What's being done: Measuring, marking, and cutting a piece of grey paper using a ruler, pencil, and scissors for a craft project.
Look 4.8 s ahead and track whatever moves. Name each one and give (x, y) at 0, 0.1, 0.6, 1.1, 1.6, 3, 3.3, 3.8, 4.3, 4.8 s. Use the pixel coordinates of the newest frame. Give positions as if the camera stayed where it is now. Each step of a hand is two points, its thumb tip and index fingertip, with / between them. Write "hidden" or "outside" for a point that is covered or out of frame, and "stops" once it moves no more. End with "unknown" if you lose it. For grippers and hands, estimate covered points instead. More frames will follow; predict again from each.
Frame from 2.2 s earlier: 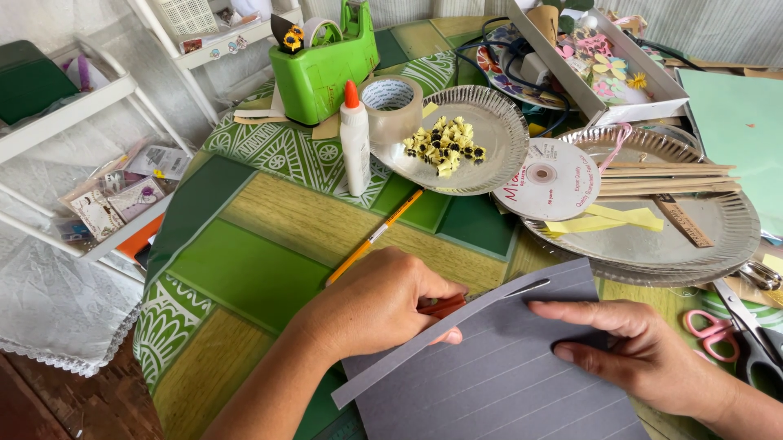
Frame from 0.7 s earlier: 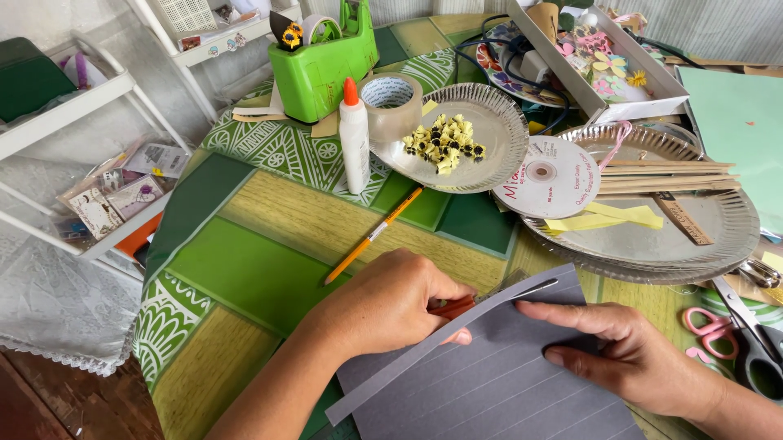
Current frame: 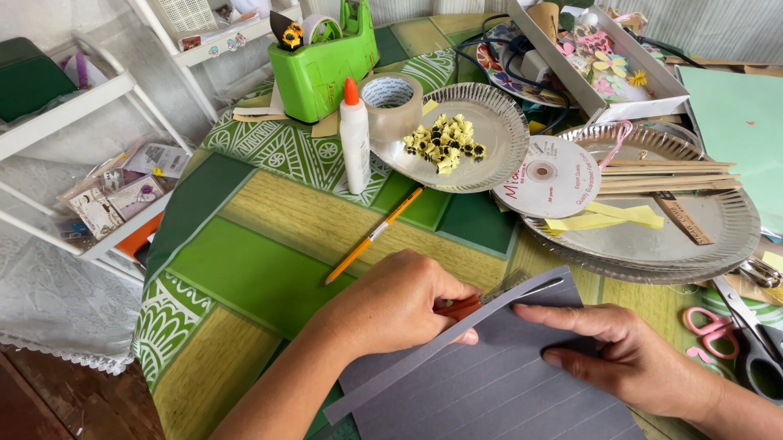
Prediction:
grey lined paper sheet: (495, 376) (496, 376) (497, 379) (497, 380) (498, 377) (511, 372) (529, 357) (576, 336) (580, 332) (581, 328)
orange-handled scissors: (471, 304) (471, 304) (474, 305) (477, 304) (487, 300) (394, 221) (348, 182) (359, 230) (350, 253) (373, 259)
narrow grey paper strip: (440, 339) (441, 339) (448, 339) (450, 338) (478, 343) (352, 285) (353, 272) (398, 194) stops
left hand: (474, 344)/(477, 315) (473, 344)/(479, 316) (481, 344)/(477, 322) (483, 343)/(473, 328) (472, 329)/(461, 321) (390, 250)/(393, 236) (368, 220)/(359, 213) (364, 266)/(351, 258) (344, 290)/(341, 264) (348, 293)/(376, 247)
right hand: (549, 360)/(515, 312) (549, 361)/(515, 313) (546, 362)/(512, 314) (546, 361)/(512, 313) (547, 361)/(518, 315) (574, 347)/(548, 321) (605, 330)/(582, 302) (641, 292)/(621, 252) (644, 284)/(627, 249) (648, 279)/(635, 243)

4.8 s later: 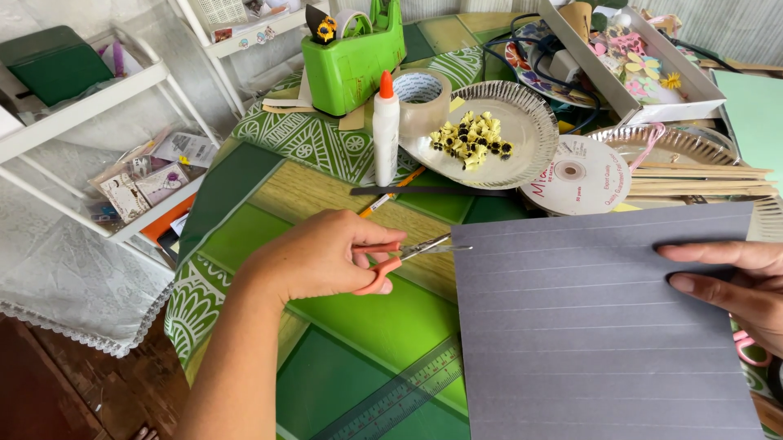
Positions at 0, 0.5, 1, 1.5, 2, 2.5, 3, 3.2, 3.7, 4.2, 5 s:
left hand: (377, 285)/(405, 241) (395, 290)/(416, 245) (395, 287)/(416, 246) (394, 286)/(415, 247) (394, 287)/(415, 244) (391, 288)/(413, 245) (394, 290)/(412, 250) (393, 289)/(411, 253) (392, 290)/(406, 263) stops

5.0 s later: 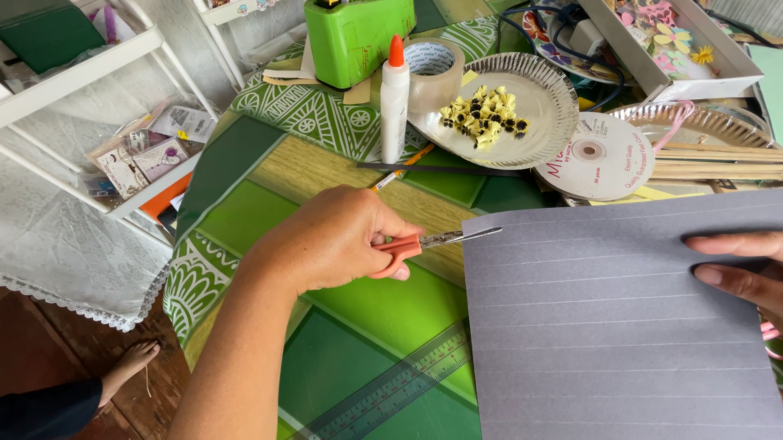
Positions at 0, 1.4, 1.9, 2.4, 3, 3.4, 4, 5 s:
grey lined paper sheet: (619, 325) (612, 329) (609, 329) (606, 331) (600, 335) (599, 335) (593, 336) (586, 339)
orange-handled scissors: (422, 242) (442, 250) (442, 251) (443, 255) (439, 263) (439, 262) (446, 267) (456, 273)
left hand: (402, 275)/(419, 247) (423, 278)/(433, 270) (422, 279)/(445, 259) (433, 279)/(442, 276) (445, 289)/(459, 268) (446, 285)/(470, 262) (453, 292)/(478, 259) (453, 298)/(471, 273)
right hand: (700, 277)/(694, 250) (691, 283)/(682, 249) (690, 286)/(681, 249) (687, 288)/(677, 252) (678, 294)/(667, 256) (679, 293)/(667, 252) (671, 294)/(657, 255) (663, 303)/(643, 265)

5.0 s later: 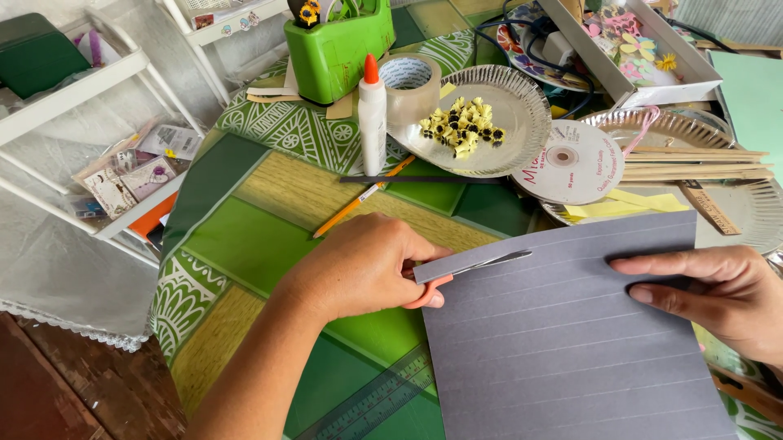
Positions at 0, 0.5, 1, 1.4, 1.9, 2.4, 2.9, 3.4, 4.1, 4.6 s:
orange-handled scissors: (436, 279) (435, 278) (452, 275) (453, 278) (452, 276) (451, 278) (459, 278) (459, 276) (467, 268) (464, 278)
narrow grey paper strip: (467, 258) (467, 257) (464, 257) (464, 259) (466, 258) (466, 259) (468, 261) (472, 259) (480, 252) (487, 275)
left hand: (433, 303)/(450, 278) (433, 301)/(449, 277) (438, 299)/(461, 265) (438, 301)/(460, 275) (436, 300)/(453, 281) (434, 301)/(436, 297) (441, 299)/(470, 255) (442, 297)/(460, 246) (451, 298)/(471, 223) (464, 316)/(484, 252)

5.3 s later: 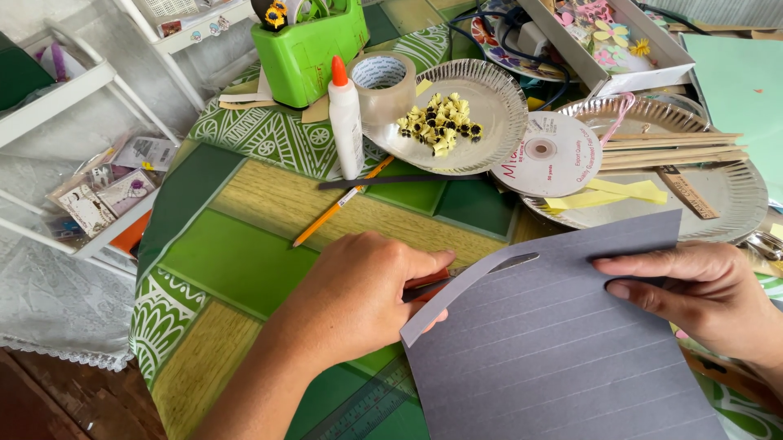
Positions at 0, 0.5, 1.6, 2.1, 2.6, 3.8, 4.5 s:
grey lined paper sheet: (553, 342) (552, 343) (540, 352) (533, 357) (528, 359) (514, 372) (505, 376)
orange-handled scissors: (440, 281) (438, 285) (450, 289) (452, 290) (452, 293) (466, 302) (473, 305)
narrow grey paper strip: (475, 270) (476, 273) (481, 280) (481, 284) (478, 290) (464, 315) (455, 330)
left hand: (441, 311)/(429, 297) (448, 296)/(454, 275) (463, 298)/(456, 302) (458, 331)/(452, 308) (457, 331)/(455, 318) (469, 342)/(468, 329) (477, 343)/(470, 332)
right hand: (623, 299)/(605, 268) (619, 301)/(601, 271) (604, 309)/(581, 278) (597, 318)/(571, 283) (591, 321)/(564, 288) (573, 335)/(541, 305) (559, 338)/(527, 312)

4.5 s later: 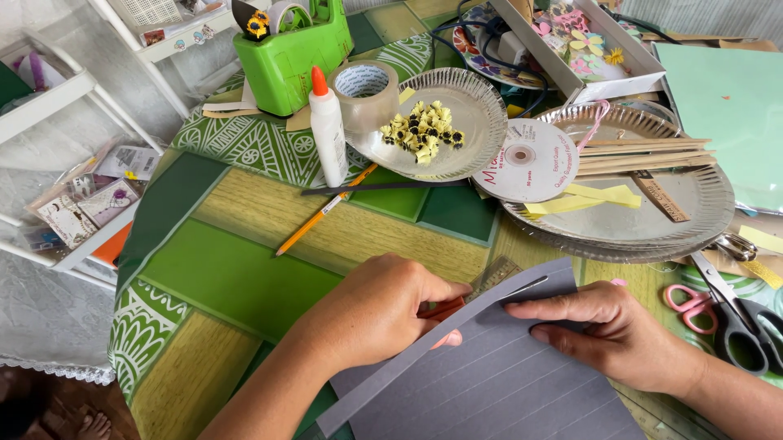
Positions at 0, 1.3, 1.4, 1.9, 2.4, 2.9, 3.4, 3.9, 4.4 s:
grey lined paper sheet: (487, 376) (484, 378) (485, 378) (486, 379) (490, 365) (509, 357) (516, 343) (522, 321) (535, 315)
orange-handled scissors: (454, 307) (468, 305) (468, 306) (468, 305) (440, 233) (451, 261) (371, 186) (387, 209) (307, 245)
narrow grey paper strip: (438, 332) (439, 337) (439, 337) (439, 335) (456, 333) (401, 354) (404, 249) hidden hidden
left hand: (457, 344)/(451, 334) (468, 345)/(495, 307) (468, 345)/(495, 307) (472, 344)/(497, 308) (455, 267)/(452, 264) (443, 275)/(439, 260) (404, 226)/(387, 208) (405, 252)/(403, 227) (307, 294)/(323, 249)
right hand: (538, 338)/(507, 313) (531, 343)/(496, 321) (530, 343)/(495, 321) (530, 342)/(493, 319) (542, 320)/(520, 258) (552, 312)/(533, 225) (581, 296)/(557, 266) (599, 287)/(583, 242) (606, 277)/(593, 235)

